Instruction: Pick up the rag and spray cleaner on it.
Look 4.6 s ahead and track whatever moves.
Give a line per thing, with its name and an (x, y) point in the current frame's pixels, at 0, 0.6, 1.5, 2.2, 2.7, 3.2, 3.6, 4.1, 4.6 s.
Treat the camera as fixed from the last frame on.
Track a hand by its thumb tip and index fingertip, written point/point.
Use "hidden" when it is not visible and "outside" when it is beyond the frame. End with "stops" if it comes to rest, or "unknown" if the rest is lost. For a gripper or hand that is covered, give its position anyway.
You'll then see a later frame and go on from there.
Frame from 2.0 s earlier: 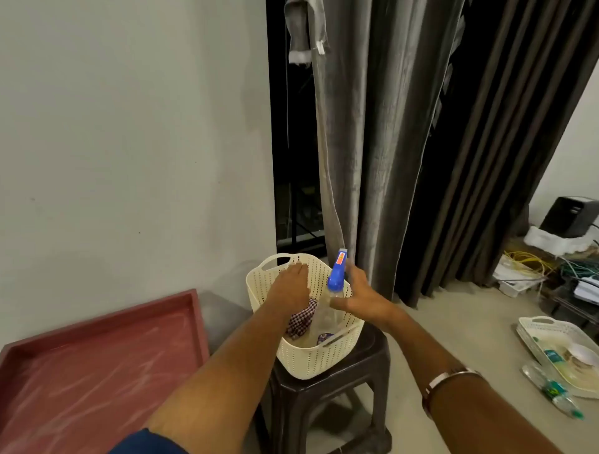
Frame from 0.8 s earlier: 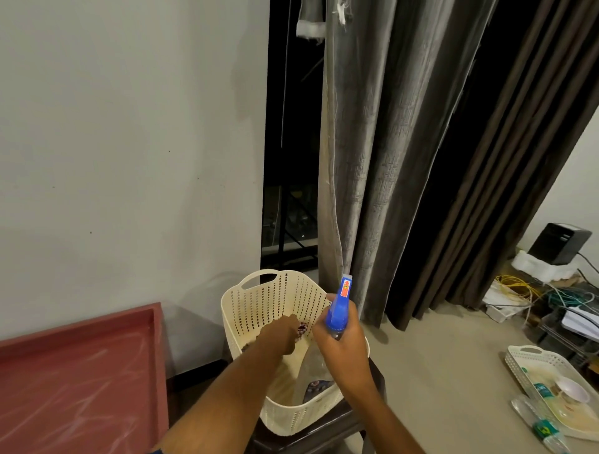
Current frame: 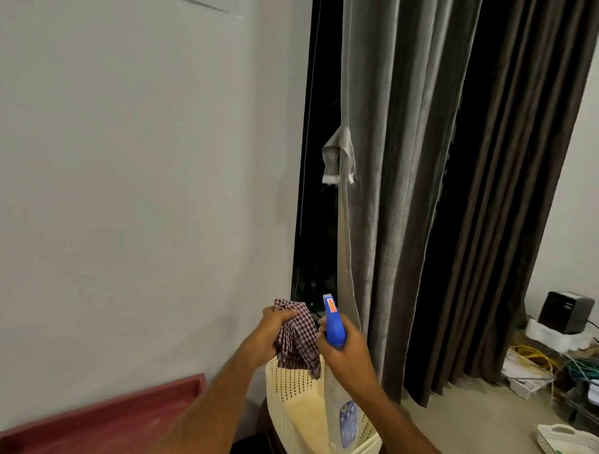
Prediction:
checkered cloth rag: (299, 337) (275, 312) (267, 313) (262, 312) (260, 314) (256, 316) (256, 315) (255, 323) (267, 331)
clear spray bottle with blue nozzle: (340, 388) (316, 418) (323, 432) (327, 453) outside outside outside outside (328, 451)
left hand: (295, 312)/(287, 312) (269, 284)/(271, 287) (260, 277)/(265, 280) (253, 272)/(258, 275) (252, 272)/(257, 276) (249, 272)/(253, 275) (247, 271)/(250, 276) (252, 278)/(256, 282) (260, 284)/(265, 287)
right hand: (316, 335)/(319, 321) (276, 345)/(282, 352) (280, 342)/(288, 348) (286, 356)/(295, 364) (275, 373)/(283, 380) (283, 388)/(291, 395) (276, 396)/(286, 409) (268, 355)/(278, 365) (292, 344)/(299, 354)

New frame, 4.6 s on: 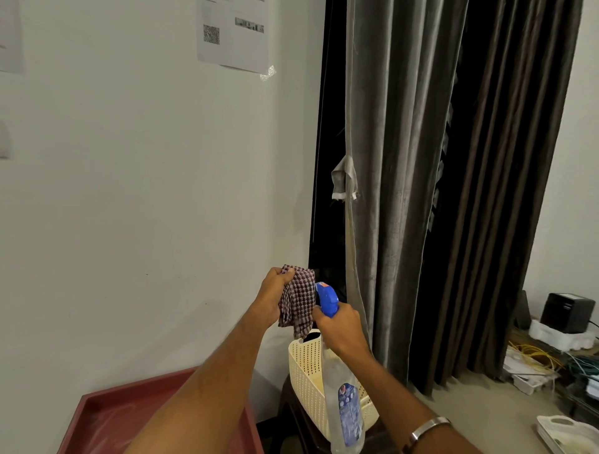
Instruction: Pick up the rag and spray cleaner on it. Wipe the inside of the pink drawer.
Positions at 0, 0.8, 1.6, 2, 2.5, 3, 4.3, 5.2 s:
checkered cloth rag: (298, 300) (321, 306) (338, 338) (338, 350) (336, 342) (319, 321) (242, 432) (253, 424)
clear spray bottle with blue nozzle: (339, 374) (357, 349) (352, 357) (349, 371) stops
left hand: (289, 273)/(292, 276) (314, 281)/(316, 283) (338, 315)/(336, 318) (336, 332)/(335, 331) (331, 320)/(327, 320) (314, 296)/(309, 296) outside/(189, 444) outside
right hand: (313, 310)/(319, 315) (338, 293)/(343, 299) (340, 313)/(347, 311) (339, 332)/(347, 329) (339, 337)/(367, 323) (334, 308)/(352, 289) (237, 426)/(243, 413) (250, 432)/(258, 411)

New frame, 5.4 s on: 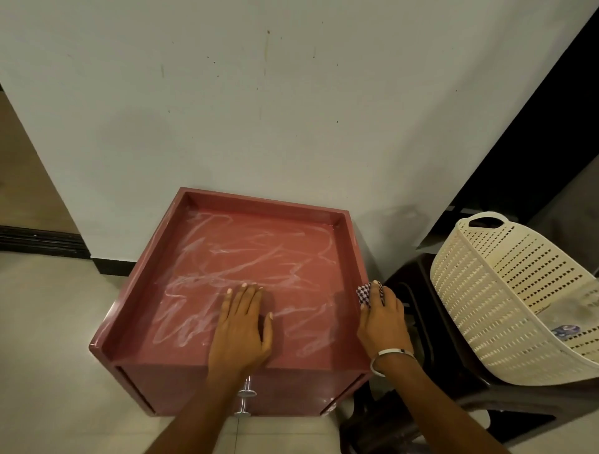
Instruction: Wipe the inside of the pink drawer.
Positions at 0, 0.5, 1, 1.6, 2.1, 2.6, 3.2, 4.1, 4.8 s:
checkered cloth rag: (367, 297) (357, 268) (355, 263) (358, 268) (349, 241) (347, 234) (348, 236) (346, 223) (305, 210)
left hand: (269, 316)/(260, 291) (270, 314)/(260, 285) (272, 313)/(259, 281) (270, 312)/(258, 280) (270, 312)/(260, 283) (268, 319)/(263, 299) (268, 318)/(264, 297) (269, 320)/(263, 303) (269, 323)/(263, 309)
right hand: (365, 307)/(377, 285) (359, 275)/(370, 257) (354, 275)/(367, 252) (360, 277)/(364, 257) (352, 250)/(356, 234) (350, 242)/(355, 228) (351, 246)/(356, 230) (347, 229)/(351, 216) (308, 212)/(306, 204)

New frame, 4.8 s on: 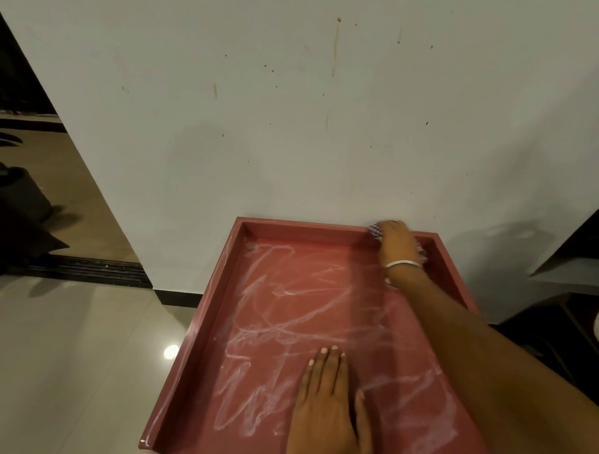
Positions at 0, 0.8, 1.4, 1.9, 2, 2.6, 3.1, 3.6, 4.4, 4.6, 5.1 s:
checkered cloth rag: (382, 236) (367, 234) (325, 230) (297, 232) (283, 232) (276, 232) (236, 234) (232, 234) (222, 259) (217, 274) (208, 302)
left hand: (361, 407)/(346, 377) (366, 410)/(350, 381) (374, 428)/(355, 390) (283, 391)/(280, 360) (274, 388)/(270, 357) (257, 392)/(255, 362) (268, 402)/(257, 366) (262, 391)/(260, 363) (255, 389)/(249, 351) (250, 388)/(245, 347) (250, 389)/(245, 345)
right hand: (387, 239)/(382, 227) (371, 233)/(367, 221) (330, 233)/(326, 218) (287, 234)/(285, 214) (271, 236)/(271, 213) (266, 235)/(266, 212) (245, 240)/(231, 220) (242, 239)/(231, 219) (240, 271)/(218, 238) (235, 289)/(211, 252) (237, 313)/(196, 276)

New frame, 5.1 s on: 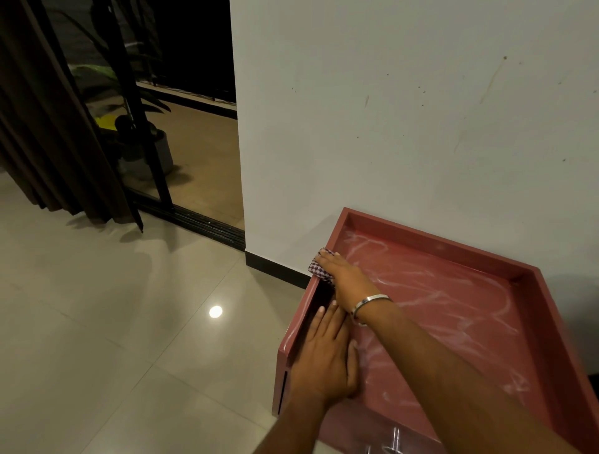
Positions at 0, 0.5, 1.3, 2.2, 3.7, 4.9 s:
checkered cloth rag: (323, 269) (316, 294) (320, 327) (314, 305) (352, 236) (360, 247)
left hand: (356, 341)/(352, 309) (358, 352)/(361, 323) (351, 380)/(348, 364) (344, 367)/(346, 333) (341, 272)/(337, 237) (335, 268)/(335, 237)
right hand: (344, 284)/(318, 246) (333, 305)/(302, 275) (323, 343)/(281, 323) (332, 310)/(296, 285) (349, 237)/(358, 227) (352, 246)/(359, 231)

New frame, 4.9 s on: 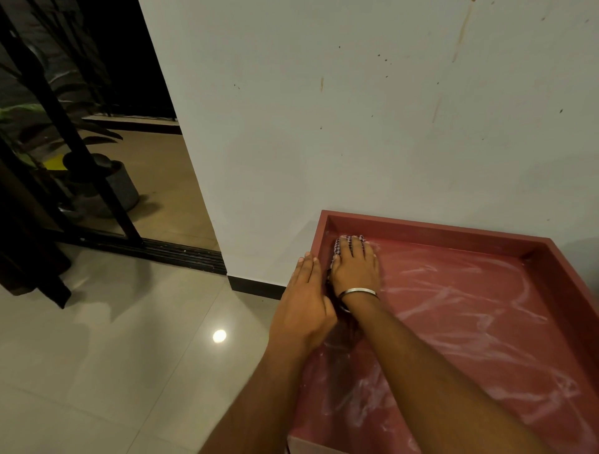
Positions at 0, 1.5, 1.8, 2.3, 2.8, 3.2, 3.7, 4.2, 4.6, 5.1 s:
checkered cloth rag: (348, 253) (342, 294) (347, 303) (338, 321) (341, 342) (329, 357) (356, 357) (371, 332) (383, 316) (383, 292)
left hand: (322, 287)/(316, 250) (320, 306)/(311, 269) (318, 311)/(310, 273) (317, 317)/(309, 279) (318, 331)/(307, 288) (320, 340)/(305, 294) (323, 342)/(307, 292) (325, 322)/(310, 274) (326, 313)/(312, 266) (330, 305)/(314, 260)
right hand: (338, 254)/(344, 235) (322, 306)/(334, 275) (332, 310)/(343, 280) (317, 342)/(335, 301) (316, 366)/(336, 321) (282, 397)/(314, 339) (335, 371)/(351, 329) (352, 344)/(372, 308) (369, 324)/(384, 292) (370, 297)/(385, 271)

